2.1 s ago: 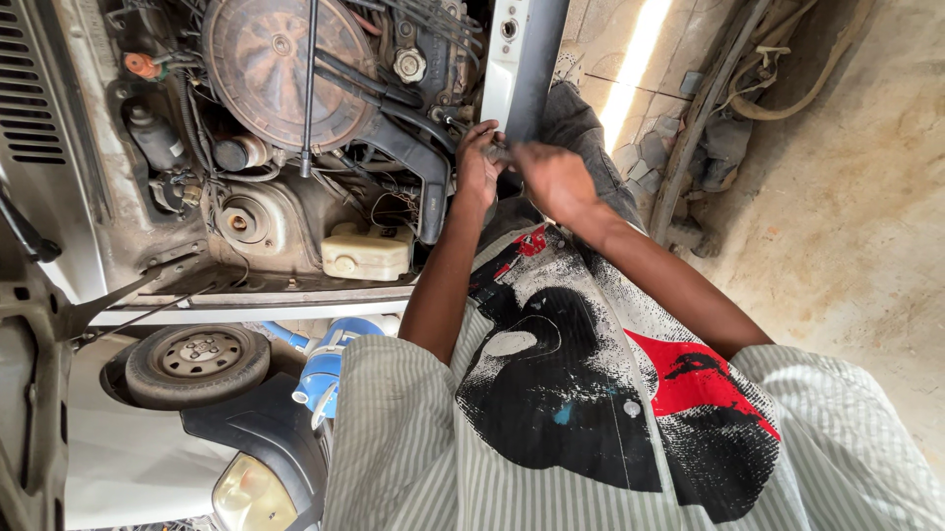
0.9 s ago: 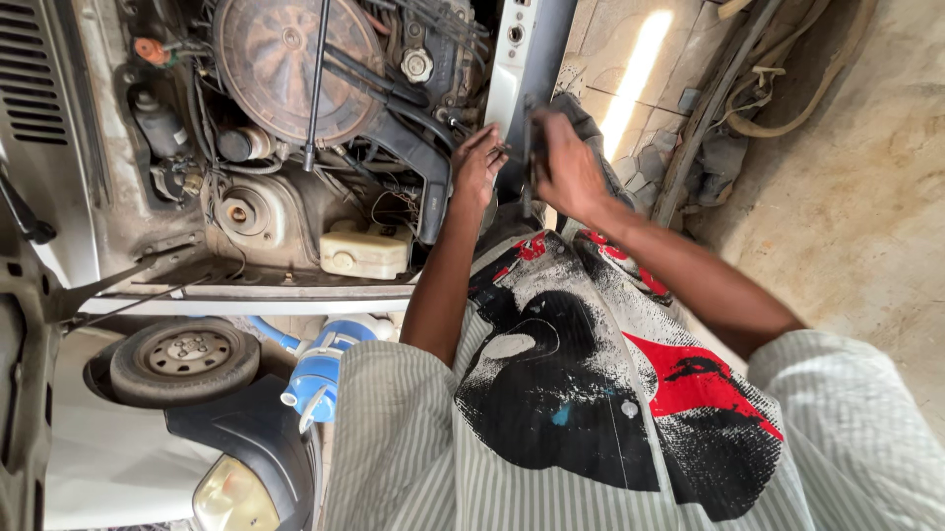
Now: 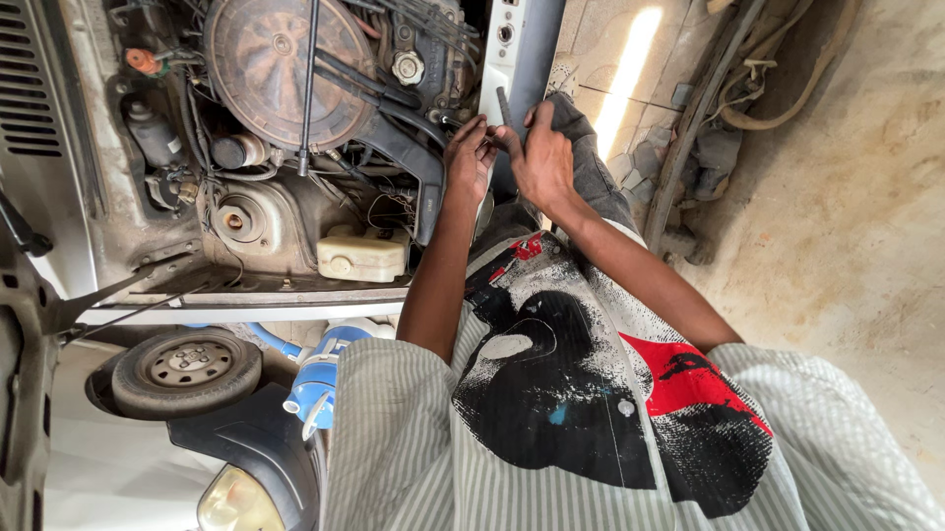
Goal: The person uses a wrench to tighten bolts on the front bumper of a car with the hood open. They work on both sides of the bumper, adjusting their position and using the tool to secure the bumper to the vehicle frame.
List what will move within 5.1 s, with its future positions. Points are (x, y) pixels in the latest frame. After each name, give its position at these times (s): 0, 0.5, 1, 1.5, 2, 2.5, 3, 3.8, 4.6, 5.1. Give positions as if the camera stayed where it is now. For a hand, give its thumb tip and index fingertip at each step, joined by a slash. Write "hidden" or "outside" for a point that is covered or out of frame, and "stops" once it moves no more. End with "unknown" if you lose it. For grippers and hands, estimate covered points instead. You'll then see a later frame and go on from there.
left hand: (485, 111)/(488, 102) (490, 114)/(494, 105) (480, 109)/(484, 102) (490, 107)/(492, 103) (476, 115)/(480, 110) (476, 113)/(479, 101) (512, 109)/(511, 94) (501, 111)/(497, 97) (491, 101)/(485, 85) (491, 101)/(481, 82)
right hand: (502, 129)/(528, 122) (543, 157)/(516, 148) (488, 150)/(524, 130) (530, 134)/(503, 104) (516, 156)/(498, 132) (487, 148)/(516, 157) (525, 154)/(532, 138) (526, 152)/(524, 131) (525, 125)/(537, 75) (500, 142)/(520, 115)

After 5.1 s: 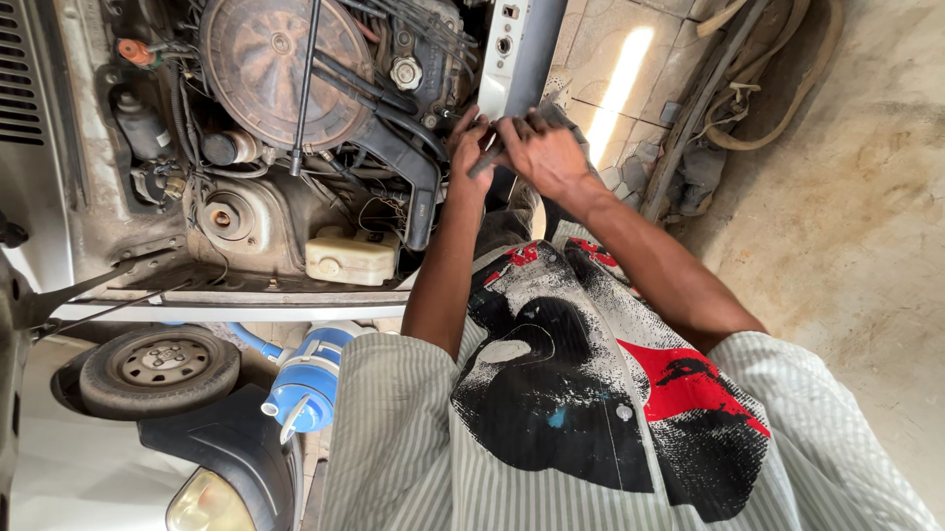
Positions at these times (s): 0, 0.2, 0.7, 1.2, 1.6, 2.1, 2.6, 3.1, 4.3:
dark metal T-handle socket wrench: (492, 149) (492, 137) (490, 124) (495, 135) (478, 149) (482, 105) (497, 116) (521, 90) (538, 55)
left hand: (486, 109)/(478, 90) (488, 110)/(477, 88) (486, 107)/(475, 90) (485, 112)/(476, 94) (480, 117)/(478, 94) (478, 106)/(468, 89) (495, 114)/(492, 97) (520, 84)/(519, 60) (514, 35)/(511, 13)
right hand: (494, 150)/(515, 124) (489, 132)/(521, 121) (531, 152)/(496, 137) (507, 159)/(510, 135) (495, 150)/(509, 124) (481, 115)/(511, 98) (518, 148)/(523, 130) (548, 125)/(544, 99) (542, 35)/(552, 39)

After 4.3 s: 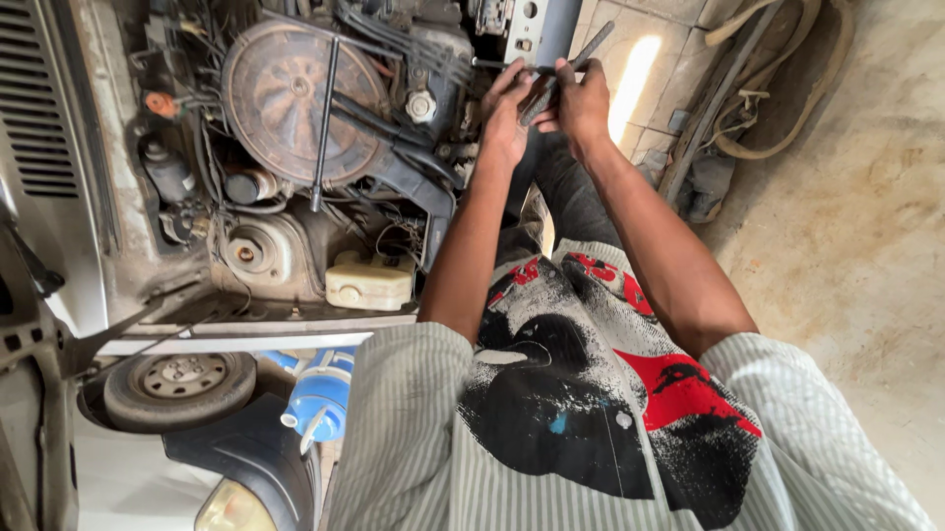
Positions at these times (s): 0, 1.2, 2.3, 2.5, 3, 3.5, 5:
dark metal T-handle socket wrench: (549, 83) (527, 88) (521, 78) (524, 65) (526, 118) (490, 131) (508, 126)
left hand: (526, 65)/(522, 42) (511, 53)/(520, 34) (515, 46)/(526, 32) (518, 50)/(525, 39) (515, 92)/(515, 77) (489, 95)/(483, 78) (485, 92)/(480, 68)
right hand: (553, 66)/(563, 66) (539, 89)/(558, 63) (525, 85)/(554, 78) (525, 81)/(544, 93) (545, 138)/(543, 113) (521, 145)/(503, 115) (502, 110)/(529, 96)

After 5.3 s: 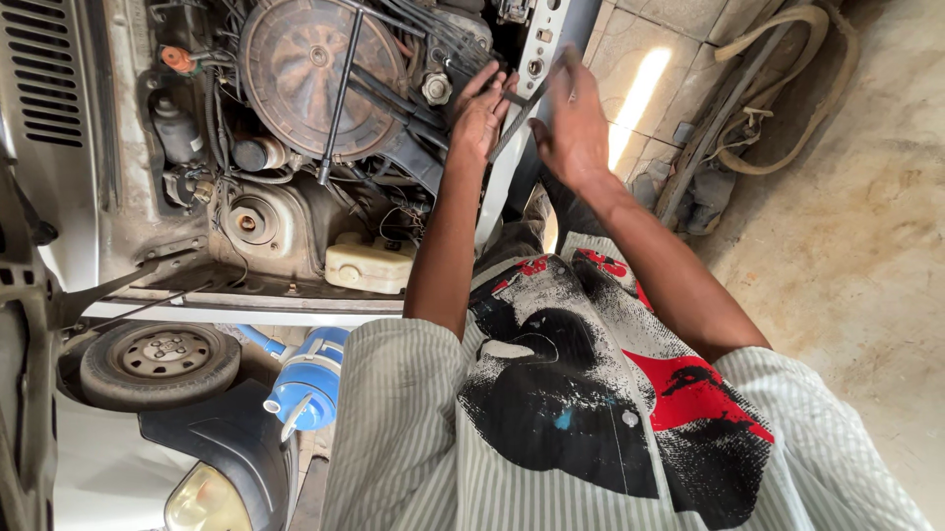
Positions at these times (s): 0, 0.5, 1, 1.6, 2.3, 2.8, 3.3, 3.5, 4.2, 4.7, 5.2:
dark metal T-handle socket wrench: (521, 106) (512, 73) (516, 85) (509, 65) (522, 79) (510, 93) (473, 65) (479, 65) (544, 168) (661, 198) (739, 99)
left hand: (505, 70)/(504, 46) (495, 59)/(493, 33) (493, 53)/(492, 30) (498, 60)/(498, 31) (501, 57)/(497, 37) (491, 62)/(490, 44) (470, 58)/(471, 29) (473, 56)/(478, 33) (543, 168)/(555, 157) (654, 207)/(661, 194) (736, 125)/(736, 113)
right hand: (538, 124)/(558, 65) (511, 84)/(552, 42) (537, 110)/(528, 54) (508, 64)/(540, 54) (547, 99)/(521, 56) (518, 109)/(518, 60) (483, 75)/(517, 79) (485, 70)/(520, 72) (600, 229)/(615, 210) (698, 195)/(697, 189) (769, 114)/(771, 95)

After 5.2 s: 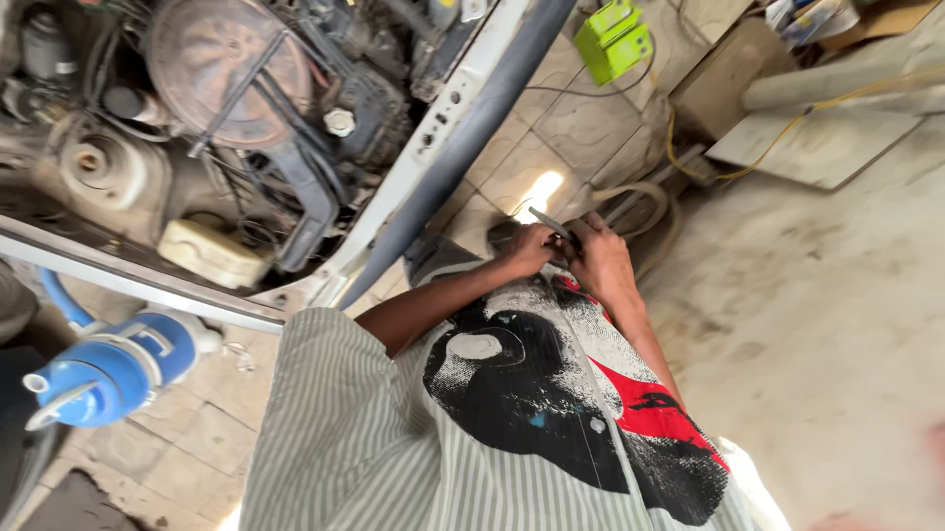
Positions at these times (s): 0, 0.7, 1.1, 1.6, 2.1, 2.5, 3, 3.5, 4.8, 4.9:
dark metal T-handle socket wrench: (557, 229) (612, 127) outside outside outside outside outside outside outside outside
left hand: (559, 249)/(562, 240) (599, 129)/(603, 102) (623, 3)/outside outside outside outside outside outside outside outside
right hand: (561, 244)/(566, 232) (616, 148)/(624, 132) (669, 18)/outside outside outside outside outside outside outside outside

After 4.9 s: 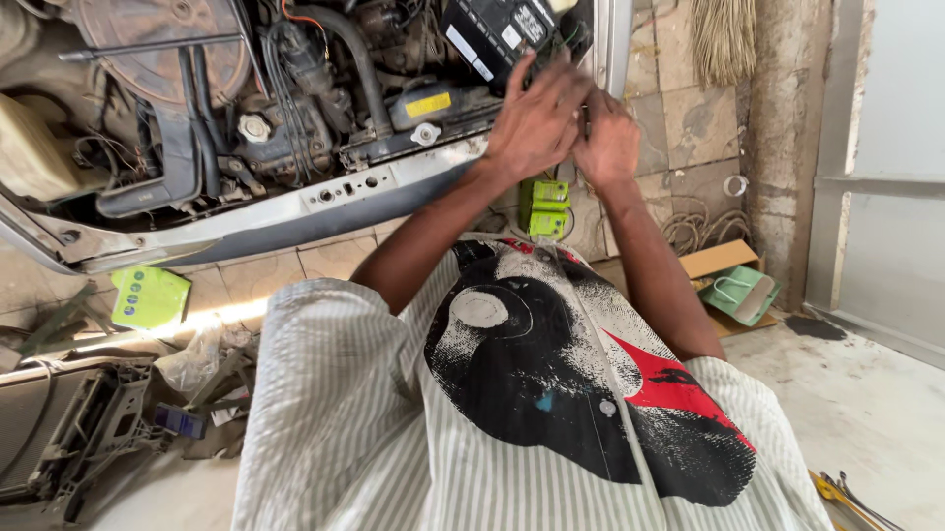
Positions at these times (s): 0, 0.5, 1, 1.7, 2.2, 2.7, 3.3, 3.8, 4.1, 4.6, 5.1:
dark metal T-handle socket wrench: (579, 97) (577, 97) (598, 93) (504, 90) (545, 89) (562, 99) (563, 102) (570, 99) (550, 94) (562, 115) (568, 118)
left hand: (568, 113)/(573, 76) (564, 111)/(574, 70) (580, 109)/(573, 81) (518, 105)/(511, 111) (524, 76)/(564, 90) (529, 92)/(571, 89) (527, 84)/(567, 102) (518, 75)/(574, 88) (519, 89)/(567, 100) (536, 96)/(585, 104) (543, 100)/(584, 108)
right hand: (574, 110)/(586, 73) (581, 107)/(578, 84) (605, 82)/(609, 73) (592, 13)/(584, 11) (570, 113)/(558, 82) (575, 100)/(588, 82) (575, 135)/(567, 112) (587, 120)/(600, 86) (567, 138)/(556, 104) (575, 138)/(590, 92) (585, 138)/(592, 108)

